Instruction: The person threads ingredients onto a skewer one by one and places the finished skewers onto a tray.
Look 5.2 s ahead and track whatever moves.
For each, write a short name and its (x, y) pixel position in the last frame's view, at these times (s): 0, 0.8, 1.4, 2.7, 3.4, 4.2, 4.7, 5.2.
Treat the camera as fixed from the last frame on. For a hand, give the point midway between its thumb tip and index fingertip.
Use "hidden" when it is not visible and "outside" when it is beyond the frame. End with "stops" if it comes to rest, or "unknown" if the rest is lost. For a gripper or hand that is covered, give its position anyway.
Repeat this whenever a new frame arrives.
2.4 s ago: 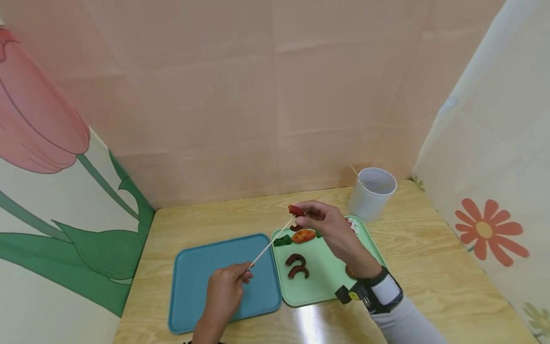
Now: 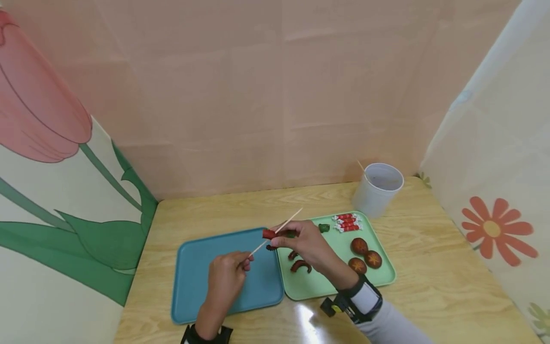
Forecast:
wooden skewer: (272, 236) (264, 234) (267, 239) (273, 246) (276, 245) (275, 246) (272, 246) (260, 239)
curved dark red toy tentacle: (271, 235) (267, 235) (270, 240) (276, 247) (277, 247) (277, 247) (275, 246) (263, 239)
curved dark red toy tentacle: (301, 265) (296, 268) (301, 232) (304, 217) (298, 225) (290, 233) (287, 234) (273, 223)
right hand: (285, 238) (312, 263) (311, 231) (315, 218) (310, 226) (302, 236) (302, 238) (308, 258)

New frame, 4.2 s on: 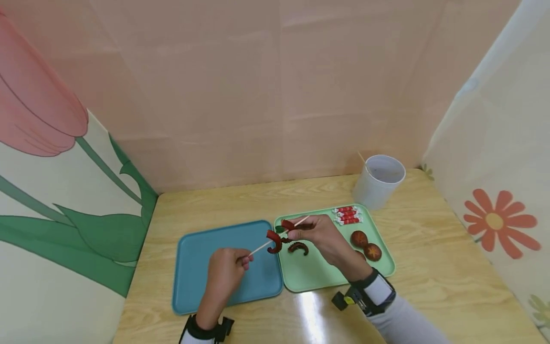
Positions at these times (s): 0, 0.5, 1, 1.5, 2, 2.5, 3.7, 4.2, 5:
wooden skewer: (274, 240) (271, 240) (258, 234) (257, 229) (259, 229) (268, 237) (271, 241) (270, 242) (223, 243)
curved dark red toy tentacle: (276, 241) (273, 240) (262, 233) (260, 229) (263, 230) (271, 238) (275, 241) (273, 243) (226, 240)
curved dark red toy tentacle: (289, 227) (286, 228) (272, 218) (269, 213) (272, 214) (283, 224) (288, 228) (285, 230) (230, 224)
curved dark red toy tentacle: (298, 247) (298, 247) (292, 248) (293, 250) (296, 232) (302, 208) (299, 214) (294, 215) (235, 209)
left hand: (264, 261) (263, 263) (256, 257) (255, 254) (257, 255) (262, 261) (262, 265) (262, 266) (233, 275)
right hand: (301, 231) (301, 232) (307, 251) (307, 252) (306, 232) (315, 209) (312, 212) (306, 216) (310, 212)

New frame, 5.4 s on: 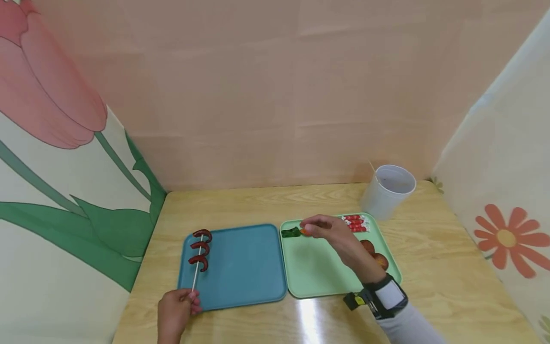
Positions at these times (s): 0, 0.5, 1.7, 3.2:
wooden skewer: (198, 265) (192, 274) (192, 276) (191, 284)
curved dark red toy tentacle: (204, 233) (198, 243) stops
left hand: (210, 294) (205, 302) (202, 301) (269, 250)
right hand: (317, 226) (315, 234) (361, 202) (399, 153)

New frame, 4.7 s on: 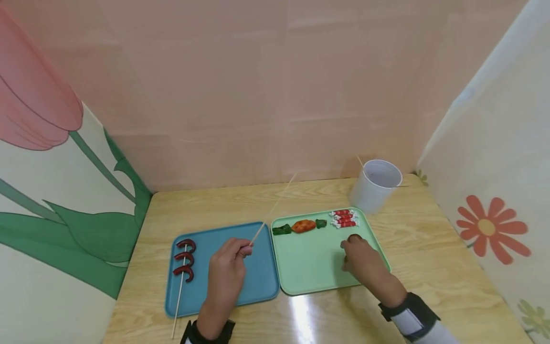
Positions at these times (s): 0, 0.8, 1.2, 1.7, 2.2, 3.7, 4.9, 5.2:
wooden skewer: (272, 212) (273, 220) (284, 230) (286, 233) (293, 230) (280, 228) (293, 233) (292, 233)
round brown toy mushroom: (349, 262) (332, 239) (330, 202) (324, 205) (298, 228) (267, 241) (274, 246) (274, 246)
round brown toy mushroom: (354, 238) (354, 238) (354, 238) (354, 238) hidden (354, 242) (341, 206) (337, 207)
left hand: (266, 246) (267, 247) (270, 255) (269, 256) (276, 252) (266, 253) (272, 256) (272, 257)
right hand: (357, 258) (342, 241) (346, 199) (338, 199) (313, 223) (366, 243) (355, 200) (351, 203)

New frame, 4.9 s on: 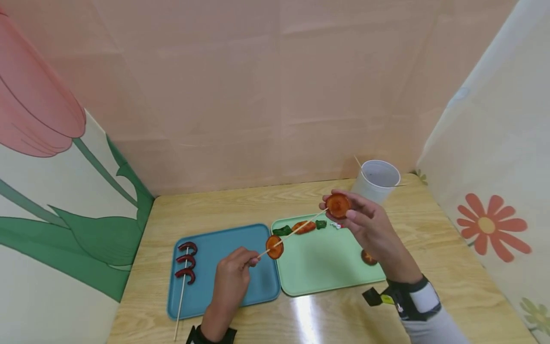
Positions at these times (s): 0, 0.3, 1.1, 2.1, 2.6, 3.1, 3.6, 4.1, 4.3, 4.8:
wooden skewer: (292, 233) (291, 234) (291, 235) (292, 233) (294, 229) (293, 231) (295, 221) (284, 222) (275, 223) (274, 225)
round brown toy mushroom: (274, 247) (274, 247) (272, 248) (273, 245) (277, 243) (276, 245) (273, 241) (263, 241) (256, 242) (255, 245)
round brown toy mushroom: (338, 205) (334, 207) (331, 209) (323, 212) (325, 206) (324, 208) (290, 229) (279, 229) (271, 229) (270, 233)
left hand: (272, 257) (272, 257) (270, 257) (268, 255) (271, 254) (274, 254) (271, 249) (260, 249) (258, 249) (255, 252)
right hand: (352, 200) (348, 203) (346, 201) (338, 207) (341, 202) (337, 202) (302, 225) (334, 235) (364, 250) (380, 256)

